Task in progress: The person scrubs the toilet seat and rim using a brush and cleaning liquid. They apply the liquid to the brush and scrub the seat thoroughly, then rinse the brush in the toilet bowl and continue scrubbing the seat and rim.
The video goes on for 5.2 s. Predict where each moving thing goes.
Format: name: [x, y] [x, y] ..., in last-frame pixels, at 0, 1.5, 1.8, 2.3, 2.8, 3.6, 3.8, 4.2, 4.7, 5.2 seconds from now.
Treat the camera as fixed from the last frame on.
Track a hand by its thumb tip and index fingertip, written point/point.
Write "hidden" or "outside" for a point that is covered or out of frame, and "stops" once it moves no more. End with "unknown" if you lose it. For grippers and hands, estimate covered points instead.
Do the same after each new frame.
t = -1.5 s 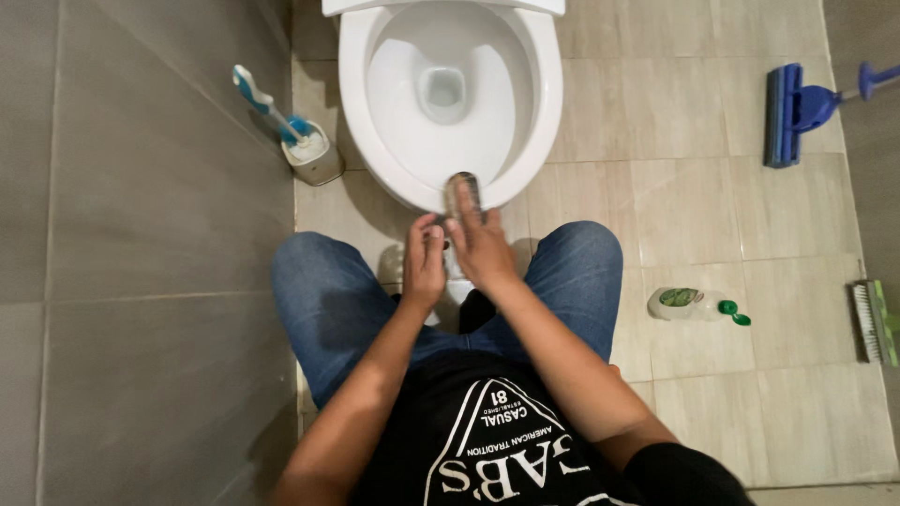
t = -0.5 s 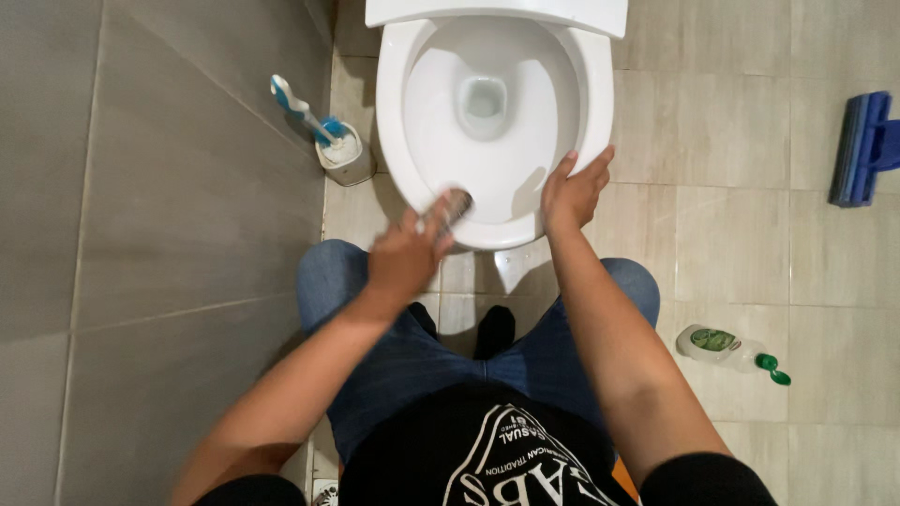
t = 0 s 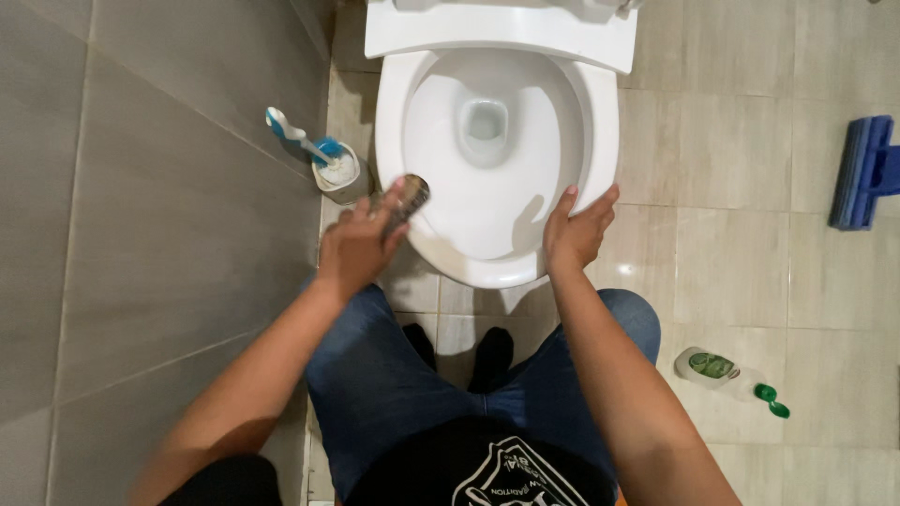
wooden scrub brush with white bristles: [395, 205] [483, 284] [464, 266] [396, 202] [413, 65] [476, 276] [431, 252] [483, 275] [408, 233] [385, 58]
left hand: [405, 222]/[399, 174] [485, 299]/[478, 253] [486, 288]/[472, 241] [411, 219]/[394, 175] [413, 91]/[424, 40] [477, 290]/[472, 247] [457, 277]/[442, 230] [490, 296]/[483, 249] [419, 250]/[404, 205] [391, 81]/[378, 32]
right hand: [573, 189]/[621, 185] [589, 184]/[619, 184] [590, 185]/[620, 186] [585, 181]/[619, 183] [579, 175]/[617, 179] [591, 177]/[619, 179] [592, 179]/[621, 183] [592, 177]/[619, 179] [588, 171]/[619, 173] [585, 171]/[617, 175]

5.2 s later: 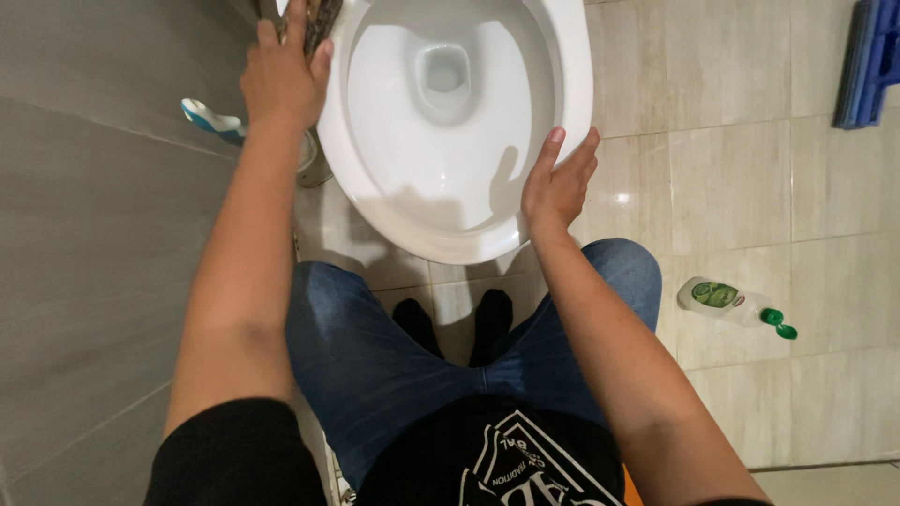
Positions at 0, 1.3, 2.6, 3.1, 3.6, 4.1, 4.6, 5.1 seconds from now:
wooden scrub brush with white bristles: [314, 24] [404, 245] [307, 42] [455, 261] [411, 237] [330, 144] [342, 63] [334, 103]
left hand: [327, 51]/outside [434, 263]/[406, 215] [331, 72]/[297, 10] [470, 276]/[450, 229] [432, 261]/[403, 216] [350, 162]/[318, 114] [350, 93]/[339, 26] [350, 137]/[328, 77]

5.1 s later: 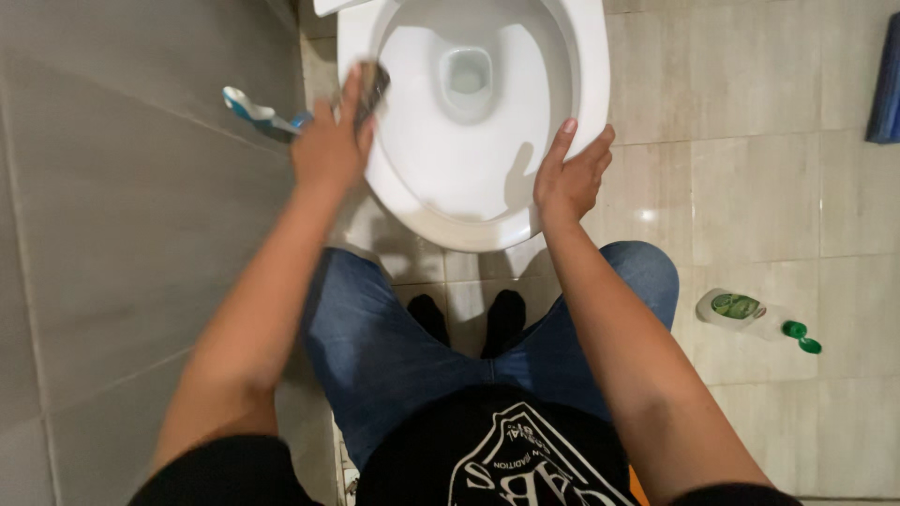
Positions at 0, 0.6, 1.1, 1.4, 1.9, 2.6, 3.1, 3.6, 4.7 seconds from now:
wooden scrub brush with white bristles: [360, 98] [475, 235] [574, 209] [458, 245] [467, 235] [416, 167] [393, 51] [397, 31] [552, 58]
left hand: [373, 131]/[357, 73] [467, 234]/[459, 215] [438, 235]/[442, 228] [424, 224]/[433, 216] [372, 152]/[357, 155] [341, 147]/[350, 141] [345, 145]/[346, 138] [345, 143]/[348, 138] [381, 138]/[327, 135]
right hand: [570, 123]/[612, 127] [499, 268]/[520, 222] [537, 245]/[601, 194] [460, 275]/[490, 217] [467, 265]/[488, 203] [403, 174]/[423, 155] [381, 29]/[417, 35] [384, 7]/[424, 20] [548, 65]/[523, 41]

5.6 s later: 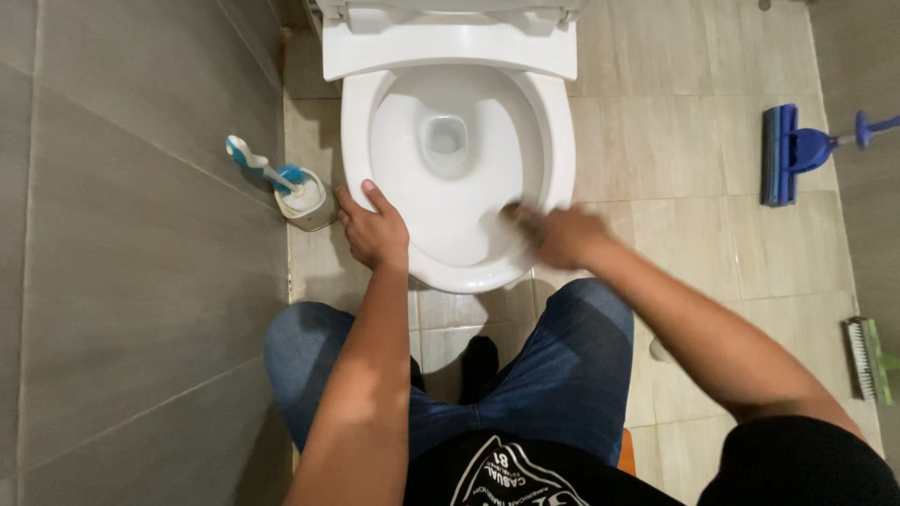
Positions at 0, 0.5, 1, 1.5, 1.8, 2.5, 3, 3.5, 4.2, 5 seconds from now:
wooden scrub brush with white bristles: [534, 226] [461, 251] [390, 111] [403, 96] [389, 118] [543, 128] [543, 109] [420, 45] [404, 33] [508, 42]
left hand: [368, 184]/[338, 187] [352, 191]/[341, 187] [351, 191]/[344, 185] [357, 187]/[348, 181] [349, 192]/[349, 185] [388, 196]/[344, 191] [388, 188]/[346, 185] [390, 187]/[350, 183] [390, 184]/[347, 182] [398, 193]/[356, 190]
right hand: [515, 248]/[513, 216] [457, 264]/[450, 236] [386, 96]/[387, 94] [398, 72]/[435, 80] [379, 114]/[409, 96] [541, 146]/[524, 124] [550, 139]/[547, 88] [439, 69]/[411, 39] [423, 49]/[388, 29] [505, 71]/[495, 32]

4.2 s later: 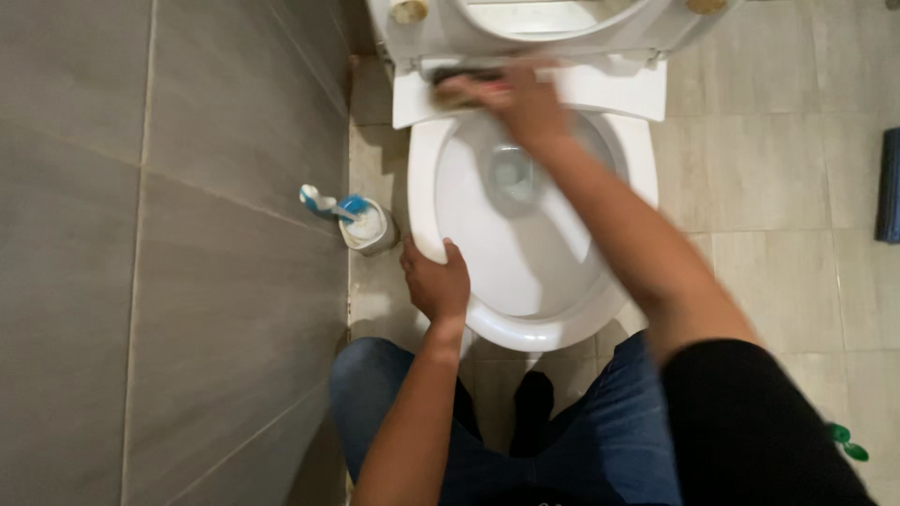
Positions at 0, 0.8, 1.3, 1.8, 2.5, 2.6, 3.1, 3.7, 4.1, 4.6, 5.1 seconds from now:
wooden scrub brush with white bristles: [472, 87] [582, 96] [629, 101] [438, 114] [638, 228] [642, 201] [579, 327] [560, 339] [633, 316] [627, 284] [668, 240]
left hand: [448, 241]/[405, 235] [455, 250]/[413, 243] [455, 246]/[415, 239] [454, 240]/[415, 232] [447, 244]/[407, 236] [446, 243]/[406, 235] [428, 248]/[389, 246] [458, 276]/[405, 268] [460, 273]/[406, 271] [457, 275]/[406, 271] [464, 276]/[416, 271]
right hand: [491, 101]/[457, 85] [576, 124]/[569, 87] [628, 124]/[610, 100] [480, 116]/[430, 124] [636, 252]/[632, 205] [630, 238]/[634, 190] [570, 356]/[582, 316] [534, 353]/[573, 324] [634, 314]/[657, 295] [641, 275]/[644, 257] [679, 236]/[688, 213]

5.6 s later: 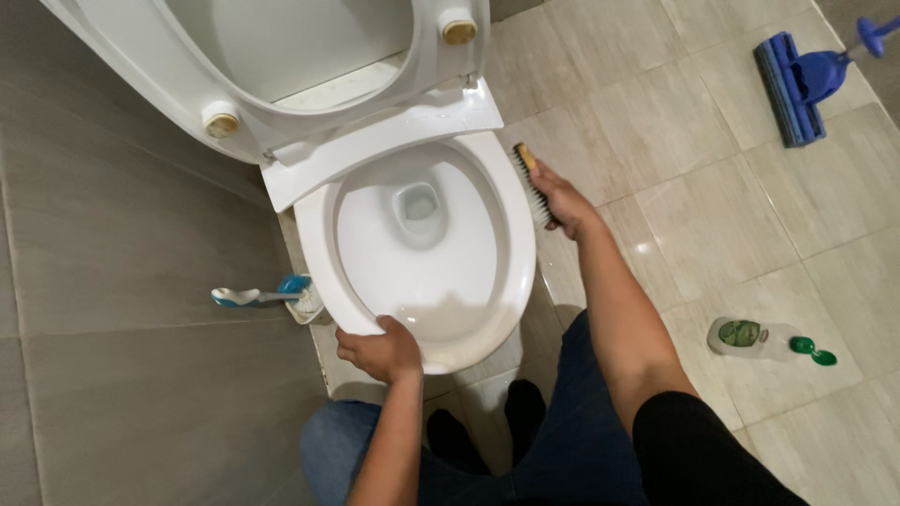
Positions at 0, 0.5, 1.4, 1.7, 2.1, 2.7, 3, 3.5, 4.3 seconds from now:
wooden scrub brush with white bristles: [534, 186] [536, 162] [521, 316] [511, 336] [513, 342] [502, 346] [529, 333] [534, 306] [556, 261]
left hand: [380, 320]/[341, 327] [379, 312]/[337, 318] [369, 313]/[326, 327] [377, 309]/[331, 317] [398, 366]/[399, 352] [404, 360]/[401, 350] [386, 326]/[334, 339] [371, 314]/[331, 324] [380, 311]/[338, 318]
right hand: [533, 165]/[530, 151] [528, 151]/[525, 141] [525, 314]/[543, 294] [516, 330]/[535, 312] [513, 338]/[549, 321] [506, 351]/[534, 333] [525, 337]/[554, 312] [537, 296]/[554, 274] [557, 251]/[568, 230]

